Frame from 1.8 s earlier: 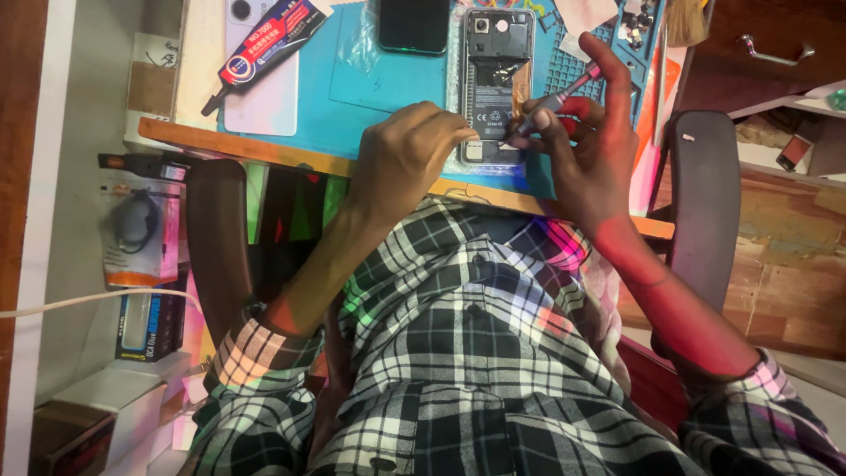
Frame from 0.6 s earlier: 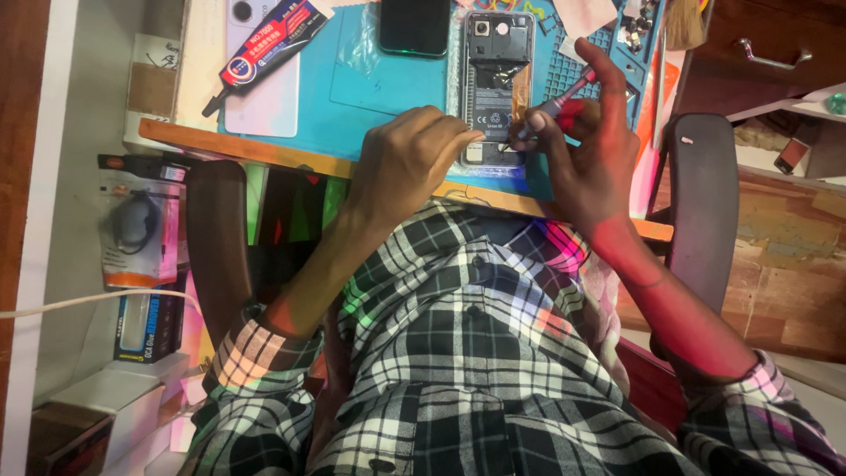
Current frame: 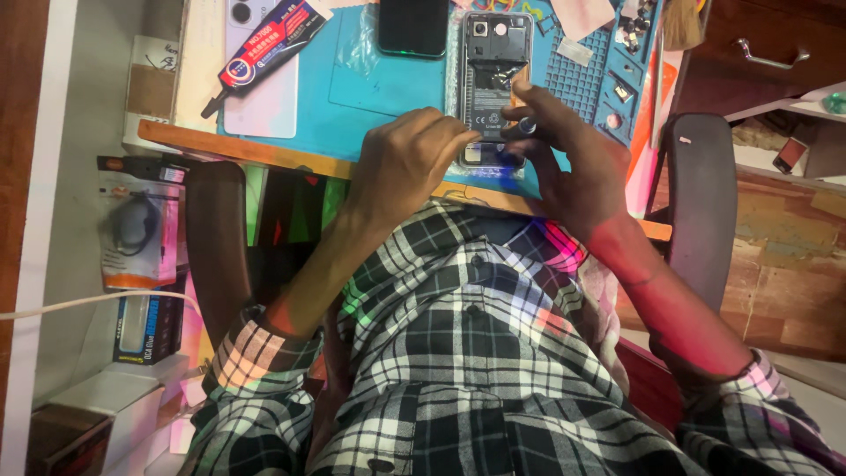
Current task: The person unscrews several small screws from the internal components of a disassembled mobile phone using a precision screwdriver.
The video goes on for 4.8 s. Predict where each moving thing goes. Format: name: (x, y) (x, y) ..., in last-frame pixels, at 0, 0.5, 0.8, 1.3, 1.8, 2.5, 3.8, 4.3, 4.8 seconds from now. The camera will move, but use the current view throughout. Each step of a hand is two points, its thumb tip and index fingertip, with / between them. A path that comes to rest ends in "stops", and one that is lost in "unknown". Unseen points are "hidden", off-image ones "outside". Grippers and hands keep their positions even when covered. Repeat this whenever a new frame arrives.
grey precision screwdriver: (524, 128) (527, 136) (522, 136) (527, 133) (520, 134) (511, 129) (530, 117) (536, 110) (536, 112)
left hand: (474, 141)/(461, 132) (469, 141)/(462, 133) (472, 143)/(460, 137) (474, 140)/(461, 136) (473, 142)/(462, 133) (472, 147)/(460, 134) (472, 147)/(465, 132) (478, 154)/(469, 137) (482, 159)/(471, 141)
right hand: (525, 140)/(524, 86) (536, 148)/(510, 102) (528, 152)/(517, 112) (549, 134)/(517, 103) (547, 146)/(509, 104) (534, 150)/(505, 101) (516, 132)/(563, 60) (526, 127)/(589, 56) (524, 129)/(584, 60)

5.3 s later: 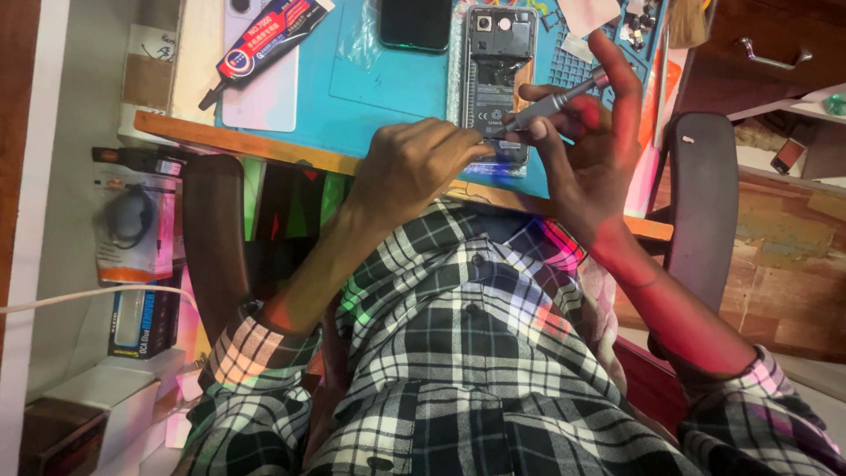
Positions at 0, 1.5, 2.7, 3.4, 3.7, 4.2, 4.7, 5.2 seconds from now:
grey precision screwdriver: (547, 107) (548, 101) (545, 102) (564, 94) (549, 100) stops
left hand: (484, 156)/(473, 139) (474, 139)/(472, 129) (478, 157)/(483, 149) (469, 154)/(484, 150) (472, 156)/(486, 147) (473, 155)/(484, 146) (478, 155)/(479, 139) (482, 157)/(478, 134)
right hand: (535, 123)/(601, 53) (536, 116)/(589, 49) (531, 118)/(588, 54) (550, 105)/(614, 34) (538, 112)/(591, 49) (538, 113)/(590, 51) stops

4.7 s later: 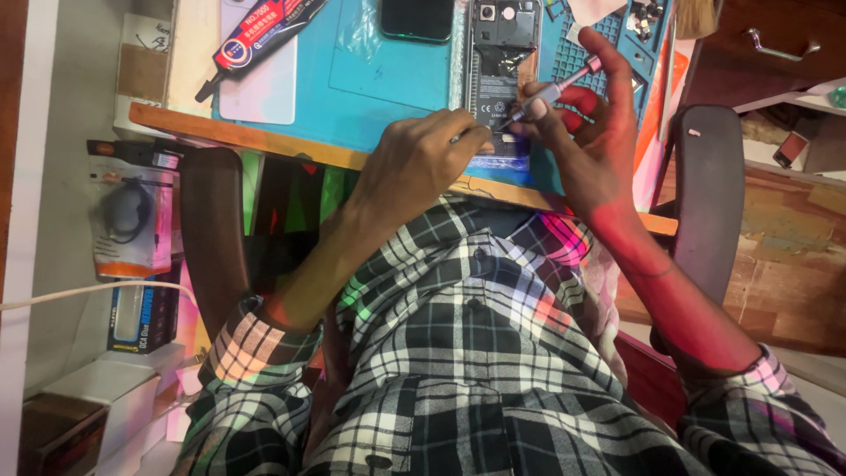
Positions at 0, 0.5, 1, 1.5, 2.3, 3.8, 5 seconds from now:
right hand: (536, 108)/(588, 41) (538, 108)/(590, 44) (534, 111)/(586, 47) (535, 111)/(590, 46) (537, 109)/(594, 46) (530, 115)/(596, 51) (521, 124)/(582, 55)

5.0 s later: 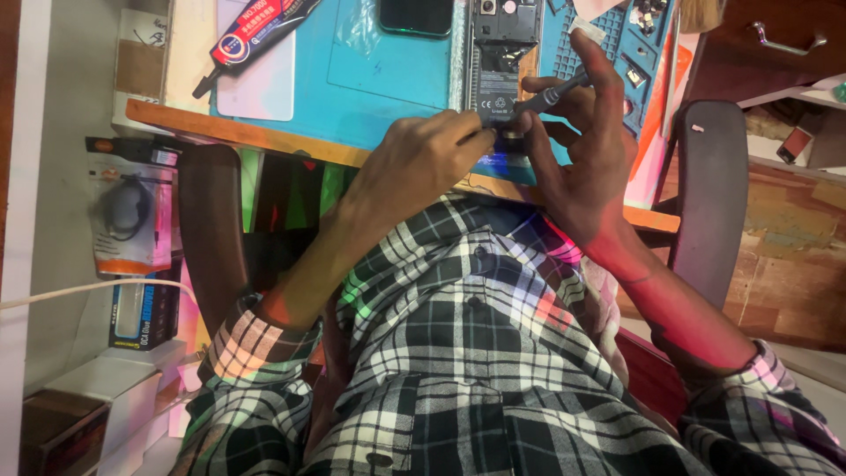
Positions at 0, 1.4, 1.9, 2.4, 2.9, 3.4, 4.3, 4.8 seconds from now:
grey precision screwdriver: (542, 100) (509, 127) (523, 115) (518, 115) (531, 102) (525, 110) (548, 90) (548, 89)
left hand: (472, 142)/(483, 133) (467, 136)/(478, 123) (479, 156)/(476, 141) (484, 155)/(475, 140) (474, 152)/(476, 139) (477, 150)/(477, 141) (484, 155)/(478, 140) (485, 154)/(476, 139)
right hand: (523, 118)/(585, 47) (505, 142)/(515, 90) (536, 120)/(520, 81) (522, 130)/(522, 72) (533, 119)/(553, 51) (538, 120)/(540, 53) (536, 103)/(594, 34) (537, 106)/(594, 36)

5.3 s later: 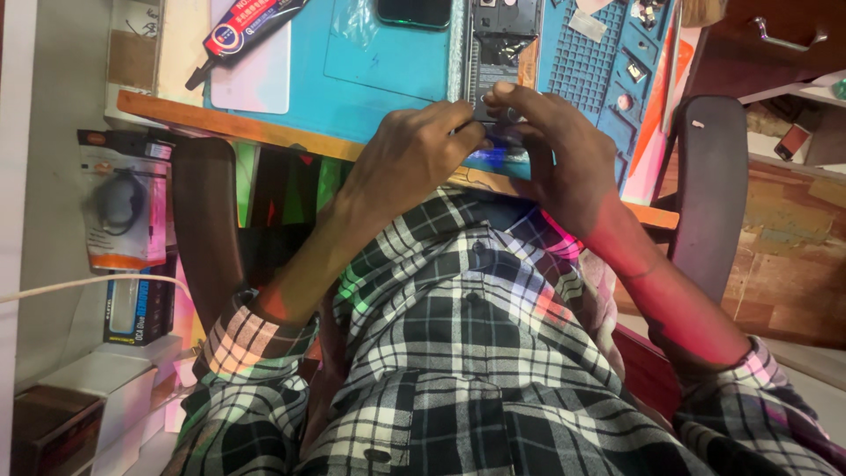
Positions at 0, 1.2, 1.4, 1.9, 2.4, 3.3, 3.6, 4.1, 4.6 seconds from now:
grey precision screwdriver: (504, 119) (514, 114) (513, 113) (518, 105) (504, 114) (507, 110) (499, 115) (510, 110) (536, 96)
left hand: (465, 141)/(470, 132) (468, 143)/(476, 138) (469, 145)/(476, 137) (484, 145)/(472, 127) (462, 132)/(468, 123) (474, 139)/(468, 124) (475, 129)/(464, 115) (482, 130)/(465, 119) (482, 137)/(473, 122)
right hand: (510, 158)/(506, 88) (530, 130)/(520, 80) (521, 124)/(517, 70) (540, 115)/(519, 71) (514, 118)/(507, 74) (516, 124)/(506, 66) (511, 129)/(489, 71) (535, 123)/(511, 66) (524, 113)/(567, 43)

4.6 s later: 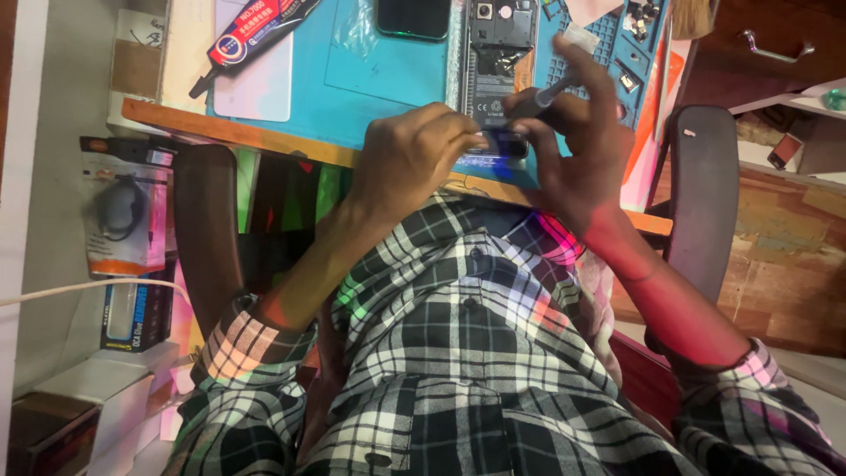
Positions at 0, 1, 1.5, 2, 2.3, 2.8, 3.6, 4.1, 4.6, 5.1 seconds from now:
grey precision screwdriver: (535, 103) (537, 104) (533, 116) (567, 96) (572, 102) (579, 114) (571, 125) (565, 129) (553, 136) (546, 138)
left hand: (483, 143)/(474, 128) (491, 152)/(477, 138) (487, 151)/(475, 141) (493, 164)/(488, 142) (490, 161)/(486, 145) (490, 158)/(486, 142) stops
right hand: (523, 120)/(566, 53) (519, 118)/(589, 35) (515, 134)/(580, 66) (551, 114)/(608, 38) (556, 112)/(615, 49) (564, 125)/(632, 63) (576, 135)/(619, 75) (575, 140)/(604, 87) (573, 141)/(576, 94) (556, 151)/(553, 103)

